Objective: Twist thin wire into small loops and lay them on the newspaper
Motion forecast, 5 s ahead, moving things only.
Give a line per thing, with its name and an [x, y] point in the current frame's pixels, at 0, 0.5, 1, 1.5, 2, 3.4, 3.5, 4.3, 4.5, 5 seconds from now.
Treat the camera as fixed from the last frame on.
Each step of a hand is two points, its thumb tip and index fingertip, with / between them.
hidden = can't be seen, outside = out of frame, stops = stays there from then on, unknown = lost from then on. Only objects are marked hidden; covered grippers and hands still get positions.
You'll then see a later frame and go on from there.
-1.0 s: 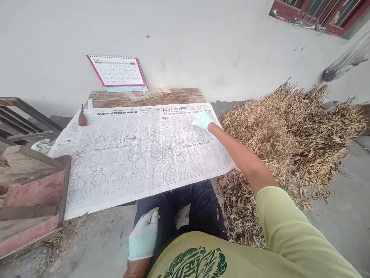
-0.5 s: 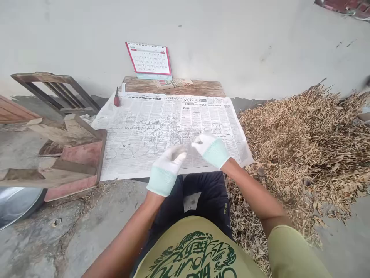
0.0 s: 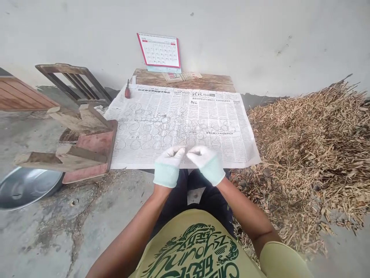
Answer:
thin metal wire: [186, 148] [183, 157] [189, 163] [187, 165] [186, 162] [173, 171] [173, 172] [176, 176] [172, 176] [173, 174]
left hand: [184, 148]/[185, 147] [183, 155]/[186, 154] [187, 165]/[194, 169] [187, 168]/[188, 171] [190, 165]/[191, 170] [166, 173]/[165, 184] [166, 174]/[165, 182] [172, 175]/[170, 188] [169, 176]/[166, 191] [167, 171]/[170, 178]
right hand: [188, 153]/[189, 157] [190, 154]/[186, 159] [188, 153]/[191, 163] [189, 160]/[194, 164] [189, 155]/[196, 160] [194, 156]/[208, 157] [193, 157]/[204, 155] [180, 172]/[190, 167] [186, 166]/[196, 165] [193, 154]/[191, 160]

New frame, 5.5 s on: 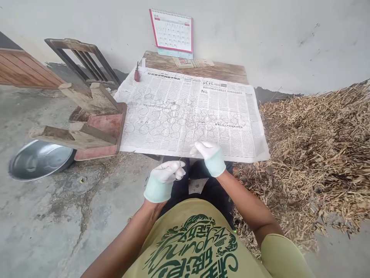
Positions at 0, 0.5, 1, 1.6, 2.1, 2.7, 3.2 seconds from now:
left hand: [181, 162]/[183, 168] [176, 154]/[181, 158] [176, 155]/[176, 164] [175, 155]/[179, 156] [175, 163]/[176, 168] [178, 161]/[177, 155] [182, 164]/[182, 171]
right hand: [195, 142]/[190, 150] [186, 155]/[186, 162] [187, 158]/[188, 166] [190, 153]/[184, 156] [190, 153]/[184, 157] [186, 157]/[185, 164] [187, 153]/[182, 153]

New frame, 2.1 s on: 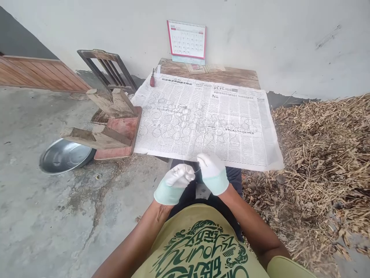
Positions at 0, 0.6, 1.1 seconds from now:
left hand: [186, 168]/[186, 173] [188, 165]/[187, 159] [193, 169]/[191, 176]

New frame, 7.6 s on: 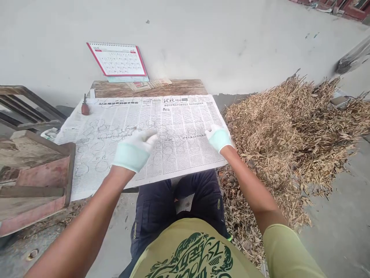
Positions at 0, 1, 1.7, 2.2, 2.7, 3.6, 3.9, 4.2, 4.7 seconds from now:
thin metal wire: hidden [190, 139] [190, 142] [191, 146] [191, 145] [188, 146] [187, 147] stops
right hand: [207, 130]/[207, 133] [191, 145]/[191, 148] [188, 146]/[192, 148] [191, 147]/[194, 149] [192, 149]/[195, 151] [194, 150]/[194, 154] [192, 151]/[191, 155] [190, 152]/[190, 157] [188, 152]/[188, 158]

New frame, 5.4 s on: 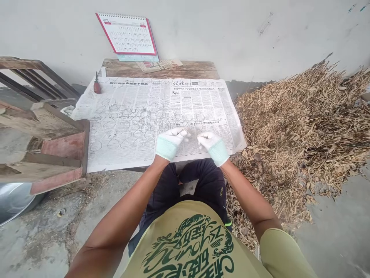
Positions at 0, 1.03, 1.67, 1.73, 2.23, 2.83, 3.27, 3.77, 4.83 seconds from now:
thin metal wire: [194, 135] [195, 139] [193, 136] [193, 135] [197, 126] [198, 125] [199, 126] [200, 128] [202, 133]
left hand: [188, 130]/[189, 130] [187, 135]/[189, 128] [189, 133]/[190, 134] [189, 133]/[190, 133] [195, 130]/[195, 130] [193, 126]/[192, 129] [192, 125]/[192, 131] [198, 132]/[194, 139] [196, 138]/[197, 134]
right hand: [198, 139]/[197, 142] [200, 140]/[199, 138] [198, 136]/[197, 134] [196, 135]/[196, 134] [201, 119]/[200, 128] [207, 118]/[203, 128] [206, 119]/[203, 130] [205, 120]/[203, 129] [217, 115]/[210, 124]

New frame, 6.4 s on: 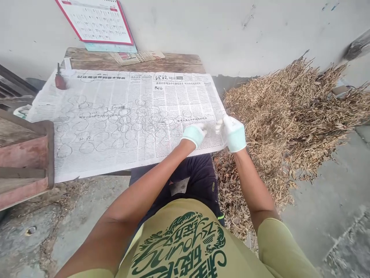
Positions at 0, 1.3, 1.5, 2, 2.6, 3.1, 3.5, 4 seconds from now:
thin metal wire: [215, 123] [180, 136] [183, 136] [176, 141] [171, 144] [172, 155] [171, 154] [175, 151]
left hand: [207, 132]/[209, 129] [173, 128]/[175, 126] [173, 133]/[174, 133] [168, 137]/[171, 146] [166, 145]/[167, 163] unknown
right hand: [224, 112]/[218, 124] [185, 143]/[184, 148] [190, 138]/[188, 143] [186, 138]/[183, 147] [184, 143]/[175, 141] [186, 157]/[178, 159] [186, 160]/[173, 158] [186, 153]/[180, 154]

